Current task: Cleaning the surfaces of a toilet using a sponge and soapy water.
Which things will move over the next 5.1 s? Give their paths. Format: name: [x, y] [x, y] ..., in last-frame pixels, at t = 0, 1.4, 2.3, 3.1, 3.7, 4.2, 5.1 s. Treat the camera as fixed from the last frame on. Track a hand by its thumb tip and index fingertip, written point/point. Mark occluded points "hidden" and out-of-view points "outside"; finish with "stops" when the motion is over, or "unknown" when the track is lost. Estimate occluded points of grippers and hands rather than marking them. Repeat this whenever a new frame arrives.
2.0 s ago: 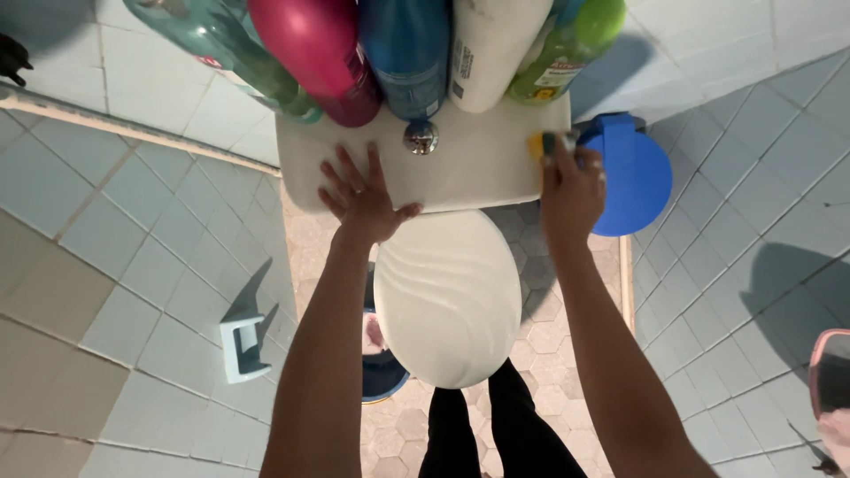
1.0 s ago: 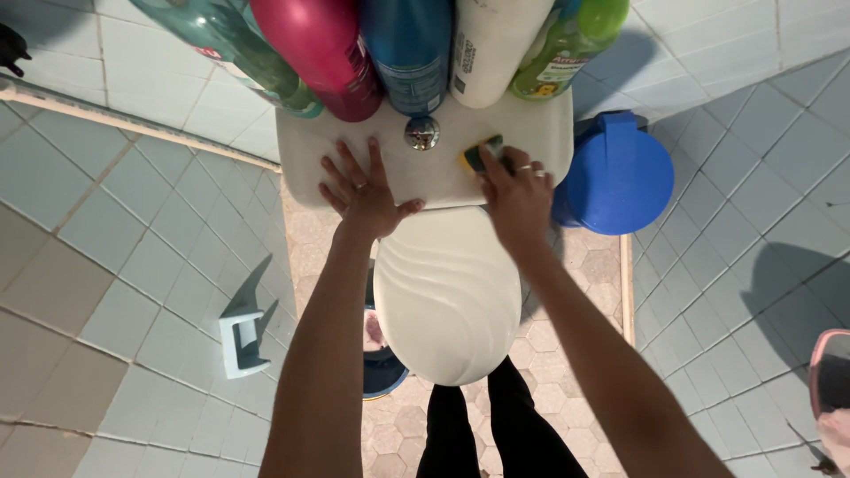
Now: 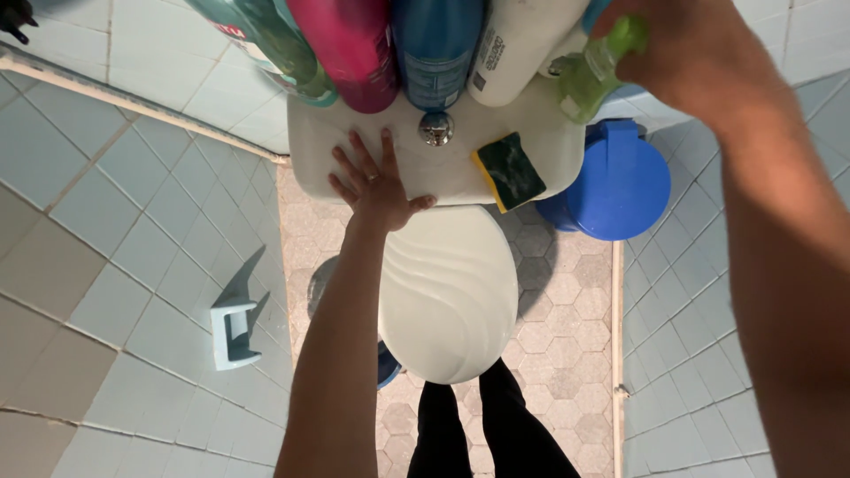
yellow and green sponge: [509, 171] [523, 149] [300, 129] [380, 174] [525, 175] [454, 177] [416, 173]
green bottle with lime cap: [598, 70] [573, 59] stops
left hand: [435, 201]/[382, 129] [435, 201]/[378, 126] [354, 222]/[289, 180] [367, 197]/[329, 152] [404, 189]/[335, 140] [404, 189]/[339, 137] [405, 204]/[342, 132]
right hand: [615, 69]/[607, 34] [501, 186]/[509, 145] [312, 169]/[286, 132] [395, 212]/[373, 188] [523, 213]/[519, 158] [473, 178]/[450, 164] [437, 178]/[416, 160]

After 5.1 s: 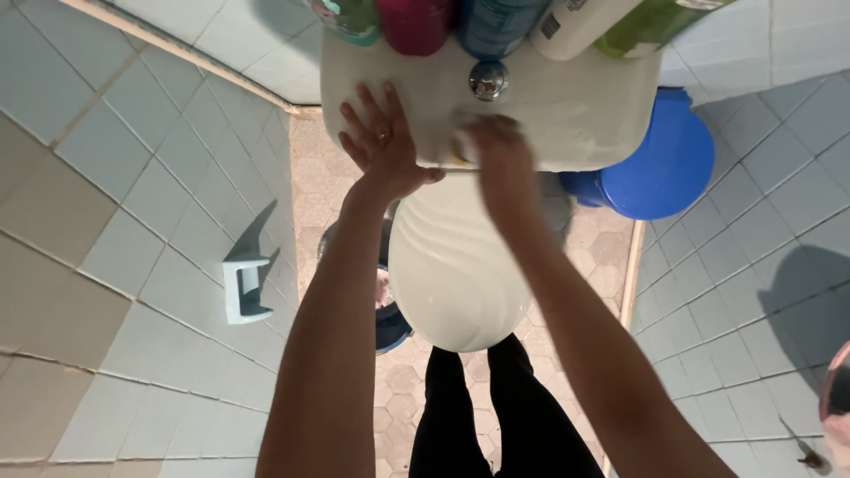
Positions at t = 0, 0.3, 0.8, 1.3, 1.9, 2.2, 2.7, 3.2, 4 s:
yellow and green sponge: [466, 138] [492, 132] [450, 133] [546, 140] [523, 119] [550, 122] [529, 147] [534, 147] [580, 119]
left hand: [444, 173]/[383, 87] [445, 179]/[385, 86] [447, 174]/[389, 82] [450, 170]/[393, 83] [454, 156]/[391, 79] [454, 155]/[391, 78] [455, 157]/[390, 82] [456, 161]/[390, 84] [459, 168]/[392, 83]
right hand: [488, 146]/[468, 123] [512, 128]/[496, 109] [468, 141]/[452, 123] [570, 150]/[553, 125] [535, 150]/[539, 119] [557, 151]/[586, 109] [540, 171]/[529, 145] [544, 171]/[532, 141] [585, 151]/[578, 116]

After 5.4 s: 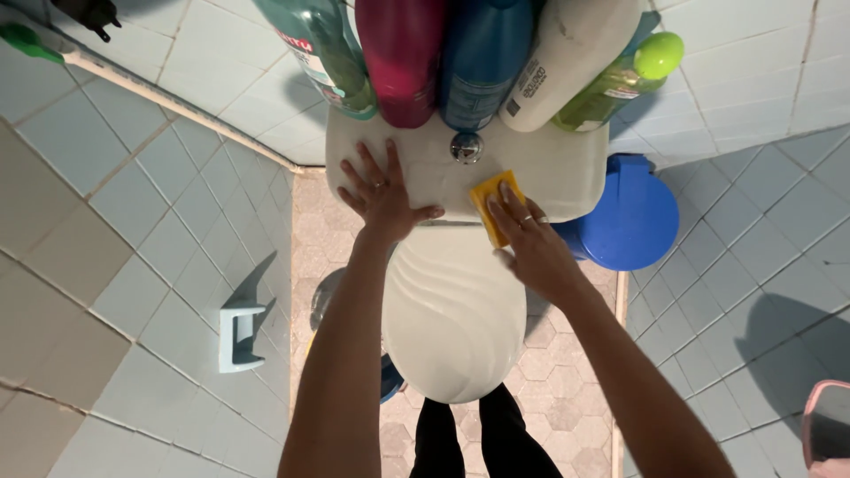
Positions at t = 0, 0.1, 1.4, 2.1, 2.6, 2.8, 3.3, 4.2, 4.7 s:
yellow and green sponge: [499, 206] [500, 204] [306, 156] [475, 171] [555, 173] [557, 175] [519, 178] [346, 142] [389, 154]
left hand: [445, 213]/[386, 140] [444, 213]/[387, 140] [309, 184]/[302, 162] [470, 205]/[471, 192] [537, 206]/[543, 184] [542, 206]/[548, 183] [503, 211]/[507, 190] [375, 207]/[355, 165] [408, 210]/[351, 173]
right hand: [499, 247]/[492, 197] [506, 243]/[493, 199] [320, 179]/[312, 161] [484, 201]/[481, 183] [558, 200]/[560, 182] [560, 199]/[562, 183] [521, 200]/[521, 184] [357, 158]/[344, 139] [393, 188]/[385, 153]

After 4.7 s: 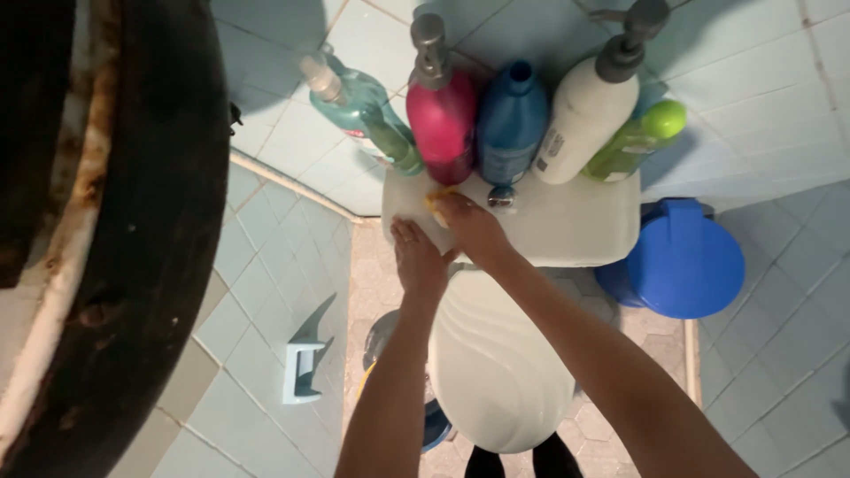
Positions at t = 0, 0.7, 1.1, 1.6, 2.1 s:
yellow and green sponge: [441, 203] [530, 223] [528, 222] [524, 217] [514, 211]
clear teal pump bottle: [368, 121] [369, 117] [372, 109] stops
left hand: [457, 253]/[406, 220] [397, 169]/[350, 131] [411, 164]/[375, 129] [429, 178]/[376, 141] [504, 271]/[441, 211]
right hand: [444, 233]/[438, 202] [546, 248]/[532, 226] [543, 251]/[530, 225] [534, 243]/[522, 222] [522, 235]/[511, 220]

